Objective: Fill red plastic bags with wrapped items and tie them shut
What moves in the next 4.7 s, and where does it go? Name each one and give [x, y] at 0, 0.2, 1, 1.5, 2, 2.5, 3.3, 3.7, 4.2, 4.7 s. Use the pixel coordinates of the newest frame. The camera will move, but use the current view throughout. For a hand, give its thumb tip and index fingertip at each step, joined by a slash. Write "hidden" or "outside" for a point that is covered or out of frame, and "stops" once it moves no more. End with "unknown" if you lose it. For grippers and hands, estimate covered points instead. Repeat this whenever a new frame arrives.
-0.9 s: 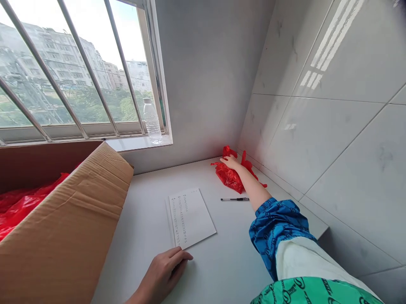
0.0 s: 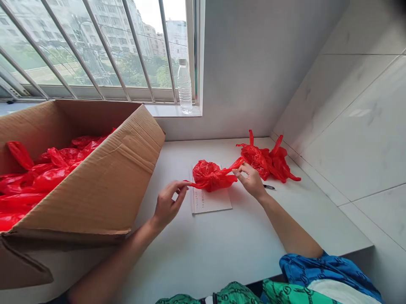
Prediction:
red plastic bag: [209, 176] [211, 177] [210, 182] [208, 180] [212, 184] [208, 181] [212, 183] [214, 183] [214, 182] hidden
left hand: [185, 189]/[190, 186] [198, 176]/[203, 172] [203, 177]/[204, 175] [192, 173]/[193, 166] [208, 184]/[211, 178] [198, 178]/[201, 171] [211, 185]/[211, 169] [214, 194]/[212, 173] [215, 195]/[212, 175] unknown
right hand: [234, 171]/[238, 179] [229, 174]/[231, 179] [221, 182]/[223, 181] [225, 181]/[225, 174] [222, 182]/[221, 180] [224, 180]/[224, 184] [216, 181]/[221, 166] [213, 186]/[218, 172] [212, 188]/[218, 173] unknown

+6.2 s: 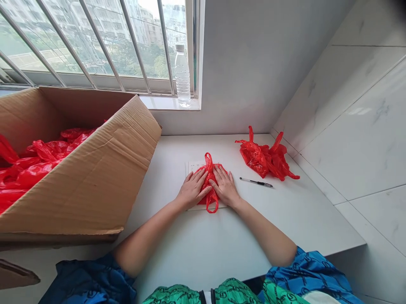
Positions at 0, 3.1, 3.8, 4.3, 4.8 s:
red plastic bag: [210, 182] hidden [74, 124] stops
red plastic bag: [254, 157] [254, 157] [233, 155] [205, 184] [200, 183]
left hand: [211, 188]/[210, 174] [189, 217]/[195, 214] [195, 198]/[199, 200] [200, 182]/[201, 179] [184, 174]/[185, 176]
right hand: [210, 181]/[212, 168] [237, 162]/[234, 160] [243, 162]/[243, 154] [215, 185]/[211, 183] [229, 173]/[229, 171]

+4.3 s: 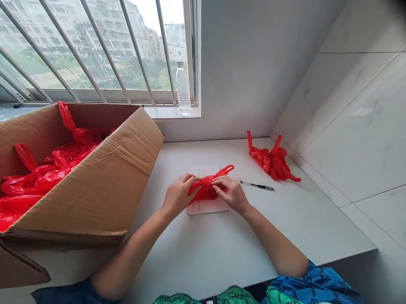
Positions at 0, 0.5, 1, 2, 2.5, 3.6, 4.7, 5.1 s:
red plastic bag: [206, 187] [201, 186] [206, 178] [209, 189] [219, 193] [206, 193] [207, 193] [215, 190]
left hand: [201, 185]/[202, 183] [185, 178]/[186, 180] [178, 176]/[178, 178] [178, 184]/[184, 191] [214, 206]/[215, 202] [198, 211]/[196, 184] [196, 204]/[198, 189] [198, 197]/[209, 181]
right hand: [215, 188]/[211, 186] [228, 176]/[228, 175] [237, 173]/[235, 174] [232, 182]/[229, 177] [219, 203]/[217, 180] [218, 201]/[218, 172] [215, 195]/[211, 186] [206, 199]/[211, 185]

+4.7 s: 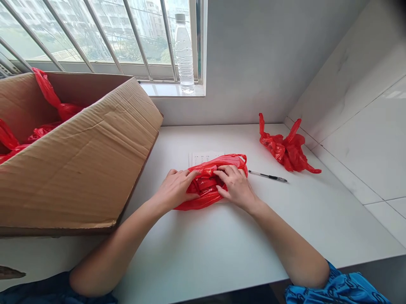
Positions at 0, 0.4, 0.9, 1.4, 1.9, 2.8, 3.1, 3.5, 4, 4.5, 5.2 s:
red plastic bag: [209, 182] [219, 179] [217, 185] [213, 182] [218, 179] stops
dark red snack packet: hidden hidden [220, 170] [232, 161] [232, 164] [231, 169] [229, 169] [230, 168] [220, 181] stops
left hand: [196, 193]/[199, 177] [199, 185]/[212, 168] [207, 175]/[209, 173] [203, 184]/[204, 172] [210, 198]/[212, 182] [208, 191]/[210, 181] [208, 190]/[210, 180] [208, 191]/[209, 179] [205, 181]/[205, 175] [208, 187]/[209, 184] [208, 180]/[209, 170]
right hand: [218, 184]/[214, 174] [207, 188]/[214, 173] [224, 171]/[219, 165] [237, 162]/[236, 154] [225, 172]/[220, 167] [231, 171]/[229, 165] [225, 172]/[227, 163] [236, 160]/[229, 158] [235, 163]/[229, 155] [229, 185]/[228, 172] [230, 173]/[225, 173]

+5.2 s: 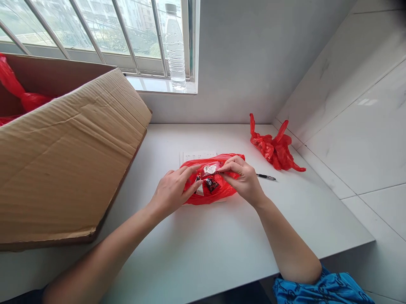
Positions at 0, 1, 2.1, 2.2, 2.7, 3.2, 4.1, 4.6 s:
red plastic bag: [211, 180] [207, 181] [199, 159] [200, 164] [201, 169] [201, 172] [202, 174] [199, 176]
left hand: [200, 181]/[201, 171] [177, 187]/[159, 193] [177, 121]/[183, 105] [185, 131]/[201, 126] [197, 143]/[198, 136] [200, 152]/[206, 148] [187, 159]/[185, 151] [194, 169]/[194, 156]
right hand: [222, 173]/[218, 173] [239, 159]/[243, 160] unknown

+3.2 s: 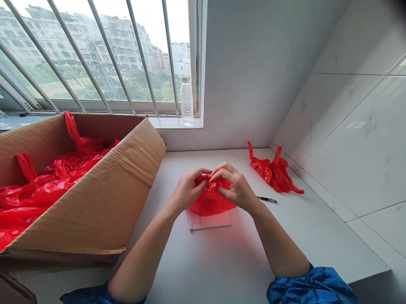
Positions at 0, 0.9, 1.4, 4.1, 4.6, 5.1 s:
red plastic bag: [263, 169] [263, 169] [263, 169] [263, 169] [263, 169] [243, 159]
left hand: [210, 180]/[215, 176] [199, 185]/[196, 177] [204, 192]/[203, 180] unknown
right hand: [215, 184]/[211, 183] [228, 210]/[230, 182] [206, 197]/[208, 178] [226, 202]/[224, 205] [257, 174]/[255, 176] [254, 156]/[246, 154]

